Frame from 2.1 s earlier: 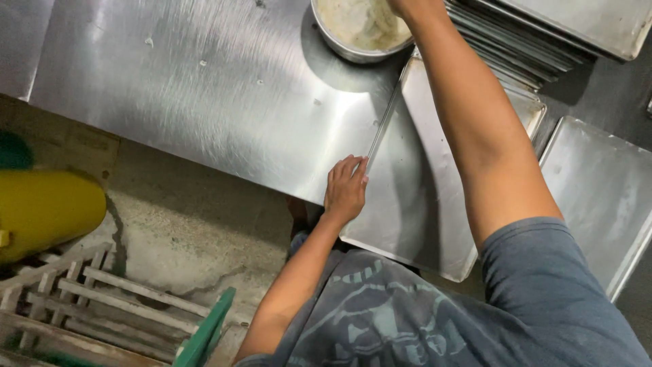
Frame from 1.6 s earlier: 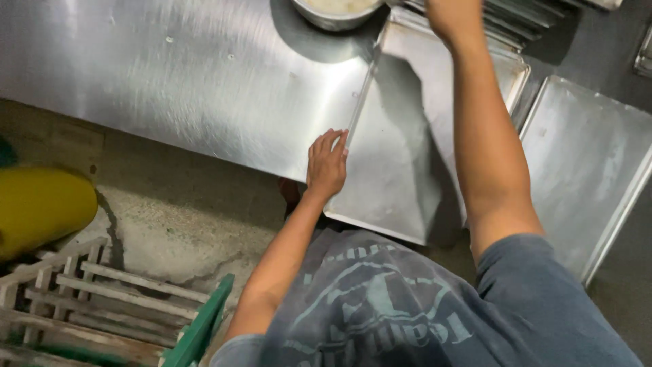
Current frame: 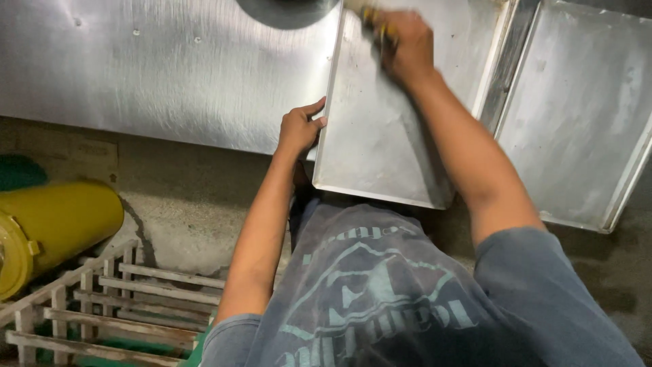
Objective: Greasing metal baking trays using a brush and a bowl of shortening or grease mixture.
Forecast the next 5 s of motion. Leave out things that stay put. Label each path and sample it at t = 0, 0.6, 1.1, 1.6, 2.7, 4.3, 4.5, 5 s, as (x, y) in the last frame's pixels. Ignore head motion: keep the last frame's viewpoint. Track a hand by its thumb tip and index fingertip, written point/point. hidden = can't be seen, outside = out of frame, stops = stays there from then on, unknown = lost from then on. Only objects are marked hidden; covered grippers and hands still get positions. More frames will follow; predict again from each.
yellow-handled brush: (375, 22) (392, 123) (401, 137) (409, 152) hidden (477, 22) (434, 105) (495, 156)
metal baking tray: (402, 97) (402, 97) (402, 97) (402, 97) (402, 97) (402, 97) (402, 97) (436, 85)
left hand: (327, 122)/(324, 99) (318, 121)/(317, 98) (316, 121)/(316, 99) (323, 120)/(323, 98) (316, 121)/(314, 98) (314, 112)/(315, 88) (340, 113)/(337, 97) (349, 150)/(336, 148)
right hand: (381, 36)/(378, 29) (390, 130)/(389, 121) unknown

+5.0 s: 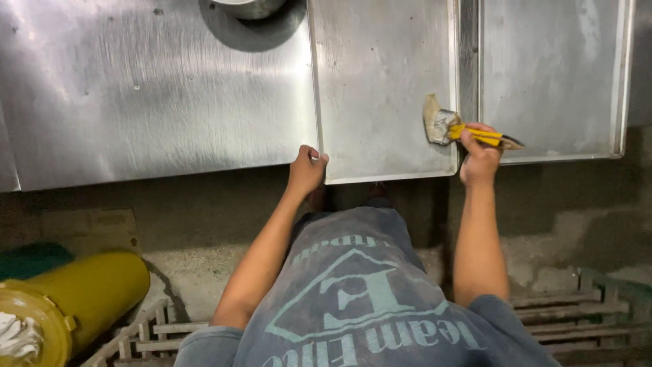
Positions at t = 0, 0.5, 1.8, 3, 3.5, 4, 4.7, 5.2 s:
yellow-handled brush: (464, 131) (388, 147) outside hidden hidden hidden (317, 185) (315, 163)
metal baking tray: (387, 76) (320, 111) (630, 85) (428, 117) stops
metal baking tray with stained rim: hidden hidden (369, 96) (416, 121) (419, 118) (402, 115) (354, 94) (346, 111)
left hand: (326, 156)/(314, 157) (270, 181)/(264, 181) (489, 141)/(469, 133) (347, 181)/(339, 176) (347, 189)/(340, 184) (335, 182)/(328, 178) (282, 146)/(279, 146) (283, 147)/(280, 152)
right hand: (465, 132)/(472, 125) (391, 148)/(396, 139) outside unknown

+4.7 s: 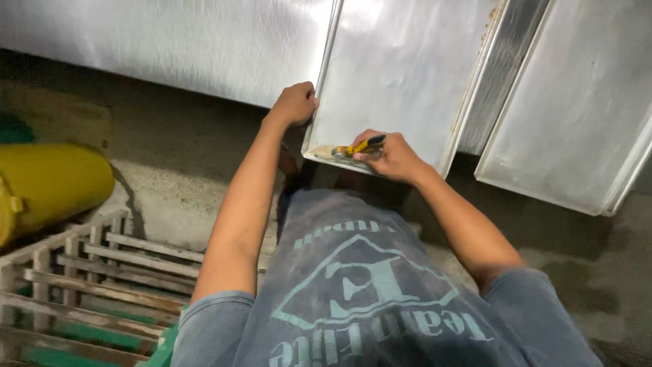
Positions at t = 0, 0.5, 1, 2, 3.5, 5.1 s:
yellow-handled brush: (349, 151) (354, 127) (359, 102) (362, 145) hidden (166, 63)
metal baking tray with stained rim: (402, 66) (389, 83) (401, 76) (296, 83) (234, 8) (232, 4)
left hand: (315, 99)/(310, 98) (317, 100)/(311, 105) (317, 100)/(312, 105) (214, 146)/(214, 137) (136, 30)/(126, 26) (140, 28)/(134, 30)
right hand: (357, 153)/(358, 144) (368, 30)/(372, 23) (369, 115)/(361, 101) (369, 145)/(372, 139) outside (184, 80)/(167, 66)

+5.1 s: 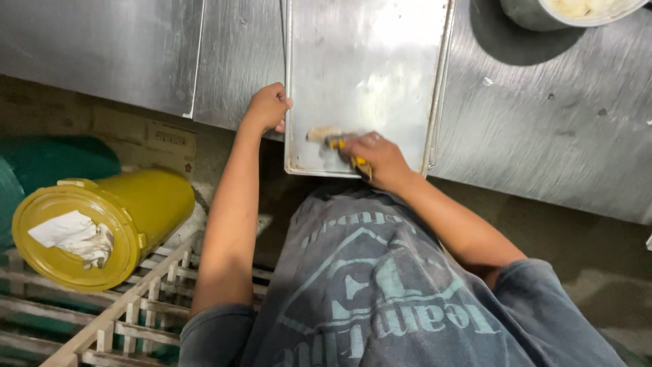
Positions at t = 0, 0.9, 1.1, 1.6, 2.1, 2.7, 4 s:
yellow-handled brush: (341, 146) (363, 44) (368, 20) (373, 156) (388, 152) (406, 148) outside
metal baking tray with stained rim: (365, 71) (353, 49) (359, 51) (365, 50) (364, 50) (363, 56) outside
left hand: (291, 102)/(286, 103) (280, 95)/(276, 97) (282, 92)/(275, 93) (282, 89)/(275, 93) (280, 91)/(273, 94) (284, 89)/(277, 90) (507, 163)/(505, 148)

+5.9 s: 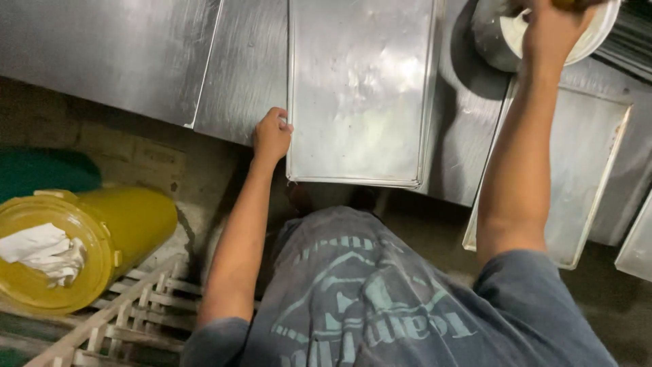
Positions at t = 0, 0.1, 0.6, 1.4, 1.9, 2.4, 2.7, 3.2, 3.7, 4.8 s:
yellow-handled brush: hidden (465, 38) (324, 157) (317, 14) (324, 132) (322, 36) outside (335, 126) (348, 98) (329, 119)
stack of metal baking trays: (359, 82) (357, 81) (357, 83) (355, 90) (353, 90) (353, 86) (354, 86) (350, 90) (341, 91) (342, 87)
left hand: (290, 124)/(285, 109) (290, 122)/(286, 115) (295, 120)/(291, 120) (286, 126)/(283, 124) (284, 121)/(282, 122) (284, 121)/(281, 120) (285, 119)/(280, 120) (282, 118)/(277, 120) (273, 118)/(267, 114) (273, 116)/(268, 118)

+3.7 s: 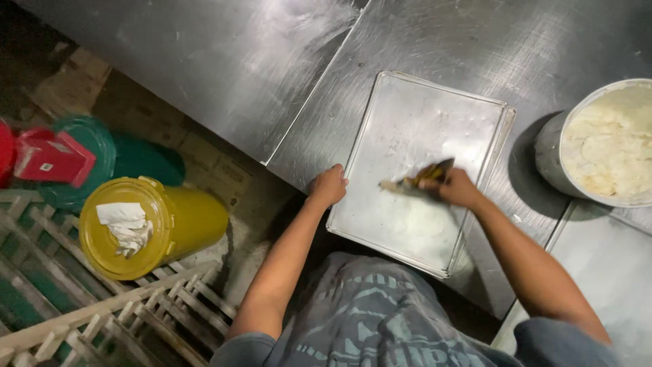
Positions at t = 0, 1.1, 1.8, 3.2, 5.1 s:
yellow-handled brush: (420, 179) (401, 194) (404, 127) (424, 205) hidden
stack of metal baking trays: (418, 173) (417, 170) (418, 170) (412, 161) (409, 162)
right hand: (421, 184)/(421, 178) (407, 201)/(404, 195) (403, 133)/(406, 125) (433, 212)/(423, 203) unknown

